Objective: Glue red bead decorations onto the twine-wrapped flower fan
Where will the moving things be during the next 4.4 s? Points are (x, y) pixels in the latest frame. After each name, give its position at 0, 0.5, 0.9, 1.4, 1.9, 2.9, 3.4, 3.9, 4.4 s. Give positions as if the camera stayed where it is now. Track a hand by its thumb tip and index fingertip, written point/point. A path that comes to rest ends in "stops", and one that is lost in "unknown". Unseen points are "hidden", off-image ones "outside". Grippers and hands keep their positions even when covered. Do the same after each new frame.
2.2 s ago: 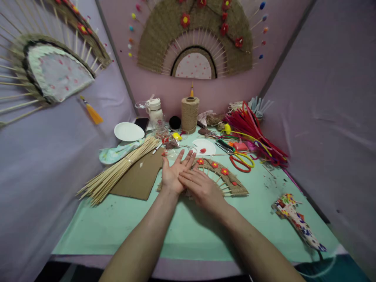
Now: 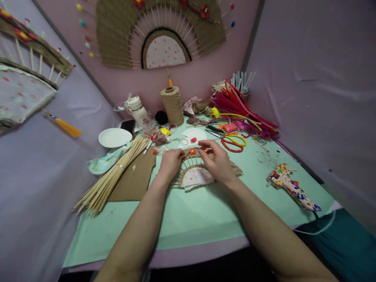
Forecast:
left hand: (184, 155)/(186, 158) (185, 154)/(186, 155) (186, 153)/(186, 155) (186, 155)/(188, 158) (181, 154)/(186, 152) (182, 155)/(187, 154) (182, 141)/(183, 135) (197, 136)/(195, 137) (198, 135)/(195, 135)
right hand: (201, 150)/(198, 144) (200, 150)/(197, 145) (200, 151)/(197, 146) (201, 150)/(197, 146) (201, 150)/(198, 146) (202, 149)/(198, 144) (228, 136)/(229, 129) (221, 138)/(218, 134) (214, 143)/(210, 140)

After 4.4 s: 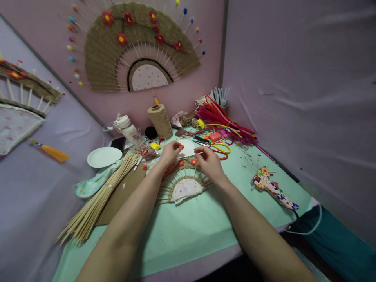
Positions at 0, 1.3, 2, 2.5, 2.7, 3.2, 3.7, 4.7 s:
left hand: (185, 147)/(182, 148) (183, 150)/(181, 144) (170, 147)/(180, 145) (143, 172)/(166, 163) (134, 176)/(159, 163) (150, 175)/(172, 165) unknown
right hand: (198, 154)/(195, 152) (205, 150)/(206, 147) (190, 156)/(190, 159) (154, 220)/(153, 184) (154, 230)/(152, 186) (158, 222)/(158, 177) (154, 240)/(150, 189) (165, 206)/(159, 176)

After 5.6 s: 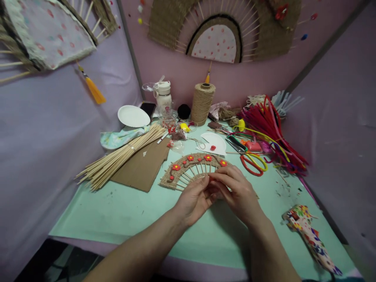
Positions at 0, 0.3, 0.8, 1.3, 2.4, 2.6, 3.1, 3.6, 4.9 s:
small red clay bead: hidden (213, 179) (215, 178) (218, 176) hidden hidden hidden (186, 164) hidden
left hand: (209, 176)/(212, 178) (211, 179)/(214, 178) (214, 181)/(217, 175) (212, 178)/(218, 182) (237, 239)/(250, 243) (239, 240)/(249, 241) (240, 241)/(249, 240) (242, 242)/(250, 241) (213, 147)/(213, 144)
right hand: (215, 180)/(208, 176) (215, 182)/(207, 169) (217, 184)/(211, 166) (219, 178)/(220, 160) (190, 163)/(189, 164) (190, 164)/(188, 165) (190, 168)/(187, 167) (195, 169)/(187, 159) (253, 141)/(252, 138)

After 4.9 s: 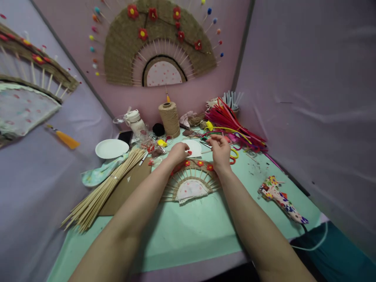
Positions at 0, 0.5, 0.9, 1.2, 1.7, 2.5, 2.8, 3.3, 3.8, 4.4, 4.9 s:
red clay lump: (189, 153) (187, 144) (188, 151) (188, 148) (192, 153) hidden hidden hidden hidden hidden hidden
left hand: (189, 154)/(189, 151) (191, 145)/(188, 146) (191, 151)/(189, 150) (192, 150)/(190, 147) (192, 154)/(191, 152) (193, 149)/(193, 148) (178, 130)/(191, 135) (159, 134)/(180, 132) (155, 136)/(178, 133) (160, 138)/(180, 135) (160, 140)/(180, 137)
right hand: (211, 140)/(212, 137) (198, 150)/(196, 144) (191, 150)/(189, 150) (190, 149)/(190, 149) (195, 153)/(196, 152) (217, 132)/(215, 141) (193, 148)/(192, 146) (176, 167)/(175, 148) (172, 174)/(172, 150) (174, 169)/(178, 147) (173, 171)/(176, 149)

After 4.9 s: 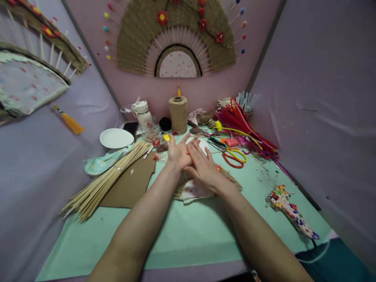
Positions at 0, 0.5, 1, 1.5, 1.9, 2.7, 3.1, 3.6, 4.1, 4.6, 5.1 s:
small red clay bead: hidden hidden (201, 147) (200, 156) hidden hidden hidden hidden hidden hidden hidden
left hand: (169, 135)/(191, 133) (169, 132)/(187, 133) (146, 110)/(163, 106) (144, 109)/(161, 103) (142, 108)/(158, 105) (141, 105)/(156, 106) (144, 105)/(155, 107) (136, 101)/(149, 105) (149, 108)/(157, 112) (173, 163)/(175, 161) (176, 173)/(178, 169)
right hand: (182, 168)/(185, 145) (188, 160)/(182, 156) (202, 146)/(202, 148) (201, 158)/(199, 157) (199, 160)/(198, 162) (204, 165)/(199, 165) (207, 161)/(199, 153) (202, 161)/(196, 158) (227, 143)/(226, 131) (229, 145)/(226, 136) (236, 173)/(236, 166)

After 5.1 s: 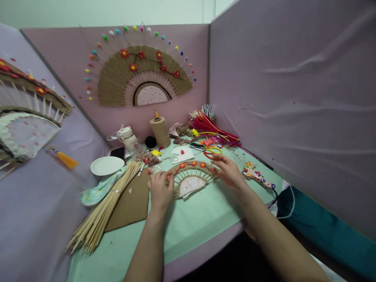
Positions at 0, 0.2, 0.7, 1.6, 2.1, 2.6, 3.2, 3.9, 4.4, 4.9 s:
small twine-wrapped flower fan: (190, 177) (191, 177) (188, 175) (180, 146) (175, 150) (174, 152) (179, 158) (187, 181) (190, 186) (190, 186)
left hand: (171, 176)/(171, 174) (166, 183)/(164, 179) (166, 184)/(162, 177) (174, 160)/(173, 158) (169, 164)/(168, 161) (168, 164)/(166, 161) (173, 169)/(171, 167) (182, 194)/(182, 190) (192, 227)/(186, 211) (175, 203)/(177, 192)
right hand: (214, 161)/(213, 156) (218, 183)/(216, 180) (199, 179)/(201, 177) (191, 158)/(194, 149) (189, 160)/(189, 156) (191, 159)/(193, 158) (217, 153)/(220, 150) (226, 156)/(229, 155) (205, 170)/(205, 169) unknown

